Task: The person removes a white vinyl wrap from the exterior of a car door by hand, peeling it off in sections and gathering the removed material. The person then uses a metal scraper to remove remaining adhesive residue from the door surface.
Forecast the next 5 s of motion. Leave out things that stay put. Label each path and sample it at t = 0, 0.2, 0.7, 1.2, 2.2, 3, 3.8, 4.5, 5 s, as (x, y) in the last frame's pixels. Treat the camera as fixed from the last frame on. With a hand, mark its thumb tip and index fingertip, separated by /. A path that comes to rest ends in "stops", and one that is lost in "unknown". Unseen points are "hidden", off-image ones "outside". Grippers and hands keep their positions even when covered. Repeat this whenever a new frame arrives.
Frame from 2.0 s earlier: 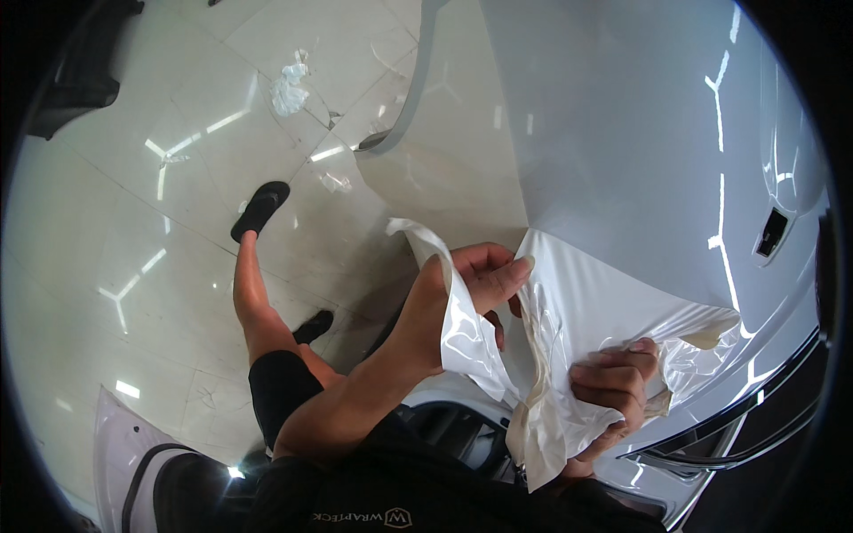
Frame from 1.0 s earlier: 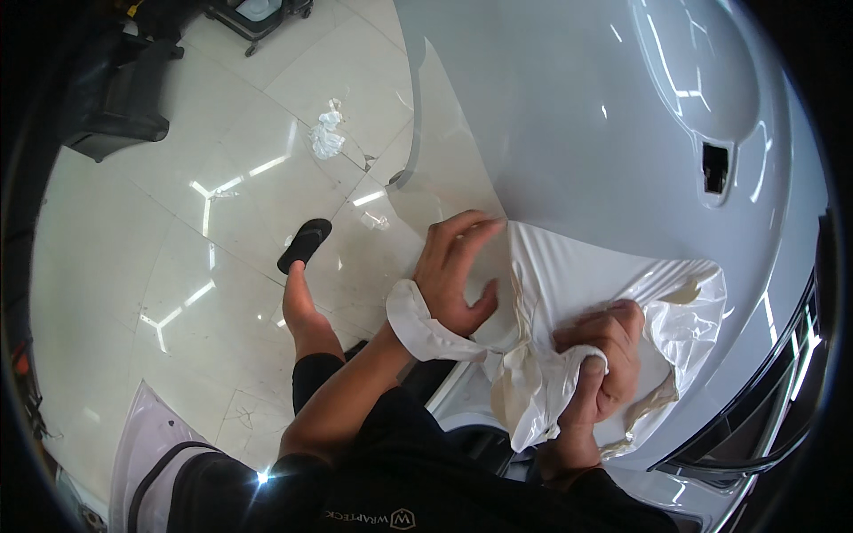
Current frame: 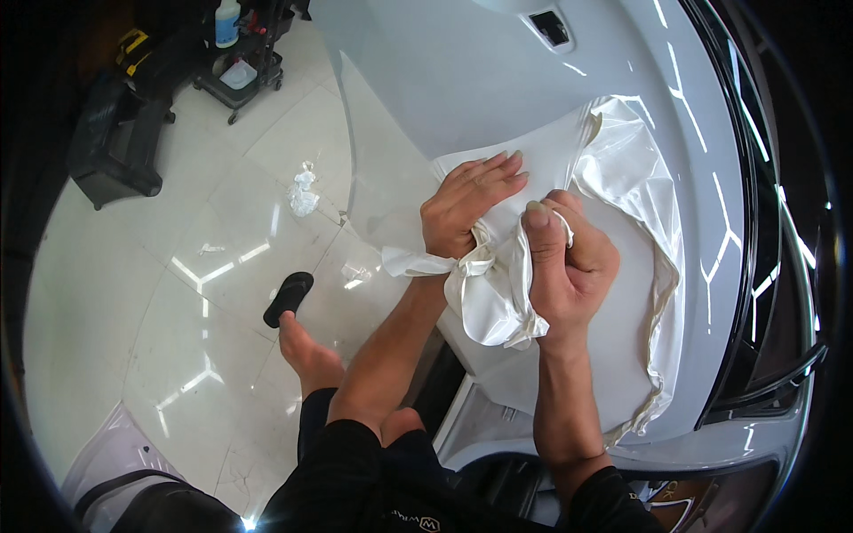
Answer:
white vinyl wrap: (549, 180) (547, 179) (548, 189) (521, 170) (582, 288) (612, 294) (613, 301) (624, 315) (624, 312)
left hand: (526, 210)/(524, 177) (528, 217)/(525, 182) (435, 224)/(444, 202) (429, 160)/(434, 180) (375, 310)/(355, 294) (576, 404)/(559, 397) (574, 411)/(566, 393) (611, 406)/(611, 412) (635, 416)/(604, 416)
right hand: (522, 210)/(526, 233) (529, 223)/(532, 245) (523, 257)/(544, 277) (462, 209)/(459, 222) (549, 443)/(529, 419) (565, 415)/(556, 410) (562, 422)/(553, 403) (588, 408)/(581, 408) (592, 413)/(581, 411)

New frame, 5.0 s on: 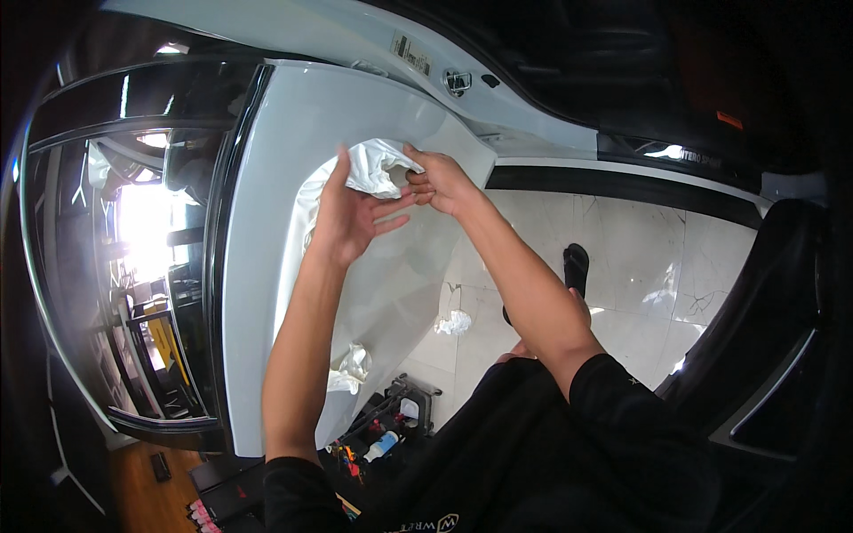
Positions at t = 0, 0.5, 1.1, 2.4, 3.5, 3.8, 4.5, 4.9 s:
white vinyl wrap: (313, 200) (310, 188) (318, 174) (328, 163) (357, 184) (348, 192) (333, 185) (431, 180)
left hand: (352, 153)/(387, 179) (380, 164)/(386, 195) (378, 197)/(375, 214) (379, 156)/(387, 187) (367, 238)/(369, 255) (362, 253)/(367, 264) (389, 229)/(372, 219) (377, 181)/(394, 166)
right hand: (405, 144)/(412, 164) (407, 145)/(405, 165) (409, 177)/(405, 195) (408, 168)/(402, 187) (402, 248)/(395, 264) (400, 261)/(390, 275) (398, 165)/(408, 131) (442, 170)/(433, 157)

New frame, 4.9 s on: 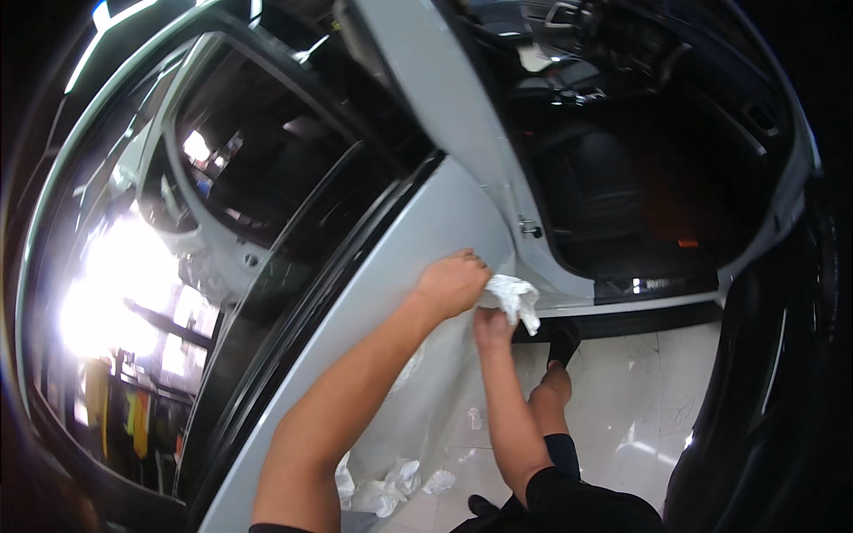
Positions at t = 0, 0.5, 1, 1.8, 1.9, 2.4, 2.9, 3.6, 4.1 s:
white vinyl wrap: (507, 293) (410, 348) (411, 340) (409, 351) (410, 353) (415, 373) (428, 322) (510, 311) (391, 354)
left hand: (467, 285)/(480, 276) (486, 286)/(484, 281) (472, 322)/(473, 316) (441, 400)/(447, 391) (436, 407)/(441, 399) (429, 433)/(437, 421) (503, 369)/(512, 325) (456, 315)/(452, 311) (455, 327)/(456, 325)
right hand: (507, 291)/(500, 281) (511, 281)/(493, 268) (507, 312)/(492, 297) (489, 381)/(481, 372) (486, 389)/(475, 380) (469, 427)/(456, 414) (482, 332)/(493, 314) (495, 309)/(488, 295) (494, 318)/(481, 302)

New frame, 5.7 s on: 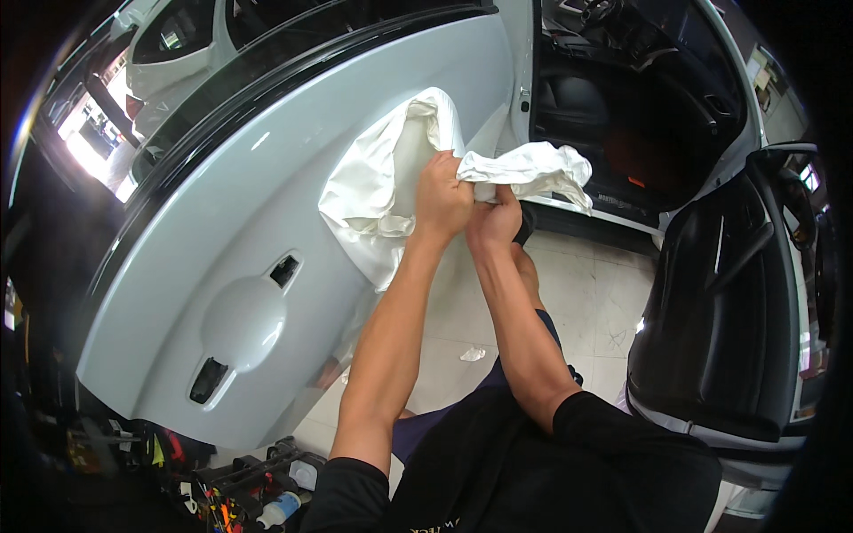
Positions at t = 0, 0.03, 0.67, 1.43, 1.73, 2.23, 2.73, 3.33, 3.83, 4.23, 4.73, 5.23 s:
white vinyl wrap: (407, 153) (406, 151) (429, 155) (418, 161) (426, 152) (418, 164) (444, 161) (464, 139) (373, 172) (383, 163) (381, 179) (387, 187)
left hand: (469, 171)/(473, 167) (470, 174)/(474, 170) (454, 211)/(462, 209) (473, 203)/(479, 199) (479, 207)/(480, 200) (474, 201)/(504, 179) (426, 130)/(452, 105) (446, 129)/(448, 129) (455, 137)/(454, 135) (463, 141)/(466, 141) (459, 156)/(464, 153) (457, 175)/(465, 168)
right hand: (503, 177)/(495, 162) (502, 179)/(496, 164) (491, 218)/(489, 203) (505, 224)/(493, 208) (486, 215)/(486, 195) (449, 172)/(450, 159) (450, 169)/(456, 156) (464, 151)/(461, 145) (473, 153)/(465, 147) (478, 151)/(468, 146) (472, 160)/(461, 152) (480, 172)/(467, 160)

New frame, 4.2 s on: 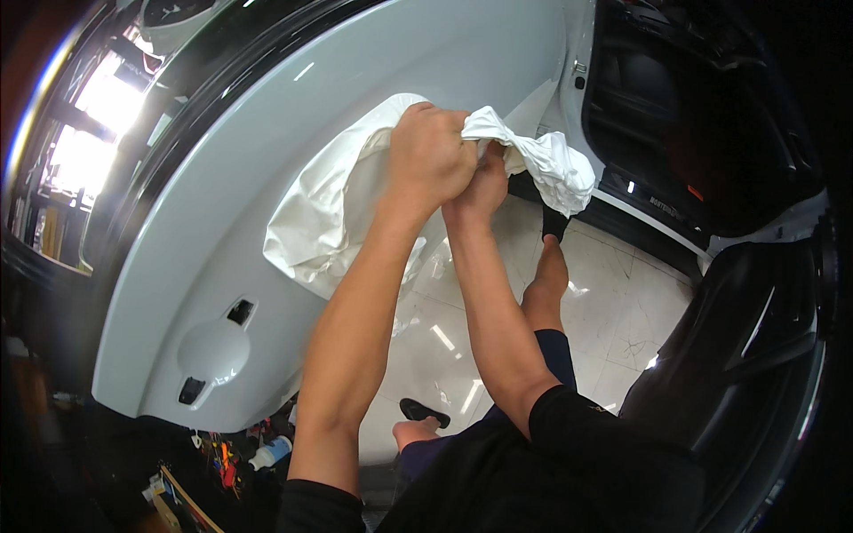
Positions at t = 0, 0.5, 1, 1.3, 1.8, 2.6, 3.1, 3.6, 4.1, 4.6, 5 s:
white vinyl wrap: (360, 160) (357, 180) (361, 192) (362, 186) (356, 205) (347, 223) (331, 235) (368, 207) (397, 172) (390, 183) (383, 212)
left hand: (459, 139)/(466, 136) (445, 166)/(456, 158) (435, 196)/(451, 185) (429, 221)/(447, 207) (421, 259)/(440, 241) (405, 308)/(420, 301) (395, 308)/(405, 299) (442, 293)/(445, 284) (446, 267)/(452, 249) (439, 321)/(447, 296) (443, 341)/(446, 314)
right hand: (491, 141)/(479, 132) (479, 154)/(466, 141) (482, 179)/(468, 160) (483, 194)/(470, 175) (479, 222)/(468, 201) (480, 258)/(465, 240) (436, 290)/(429, 253) (381, 193)/(422, 174) (439, 145)/(446, 132) (445, 157)/(462, 145) (433, 189)/(455, 181)

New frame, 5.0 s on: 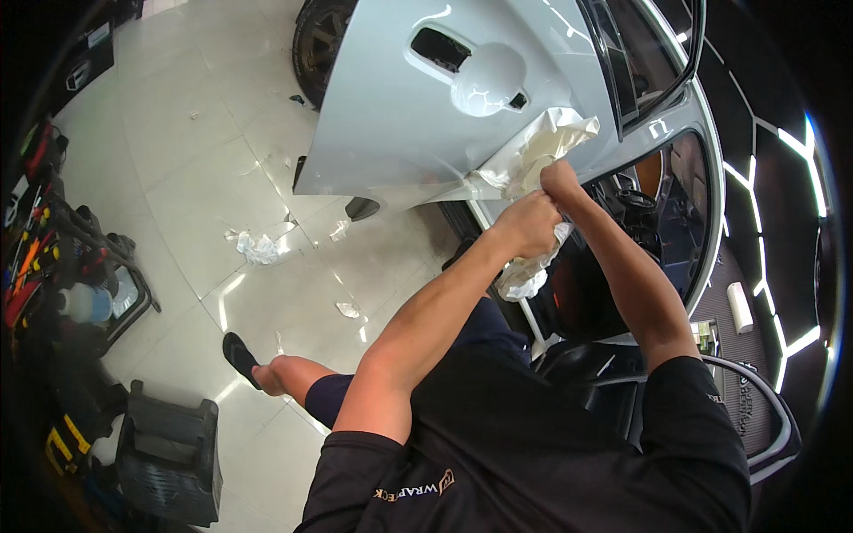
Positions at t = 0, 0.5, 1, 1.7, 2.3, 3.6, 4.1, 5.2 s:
white vinyl wrap: (536, 160) (536, 164) (502, 167) (517, 169) (527, 175) (508, 151) (524, 150) (513, 152)
left hand: (549, 235)/(555, 223) (548, 240)/(551, 234) (533, 226)/(534, 223) (542, 220)/(538, 222) (540, 214)/(528, 217) (525, 154)/(497, 149) (542, 176)/(519, 165) (516, 171)/(500, 156)
right hand: (541, 175)/(546, 182) (537, 174)/(536, 188) (494, 188)/(466, 187) (516, 168)/(501, 150) (522, 184)/(509, 165) (503, 179)/(494, 172) (509, 183)/(500, 171) (510, 186)/(504, 185)

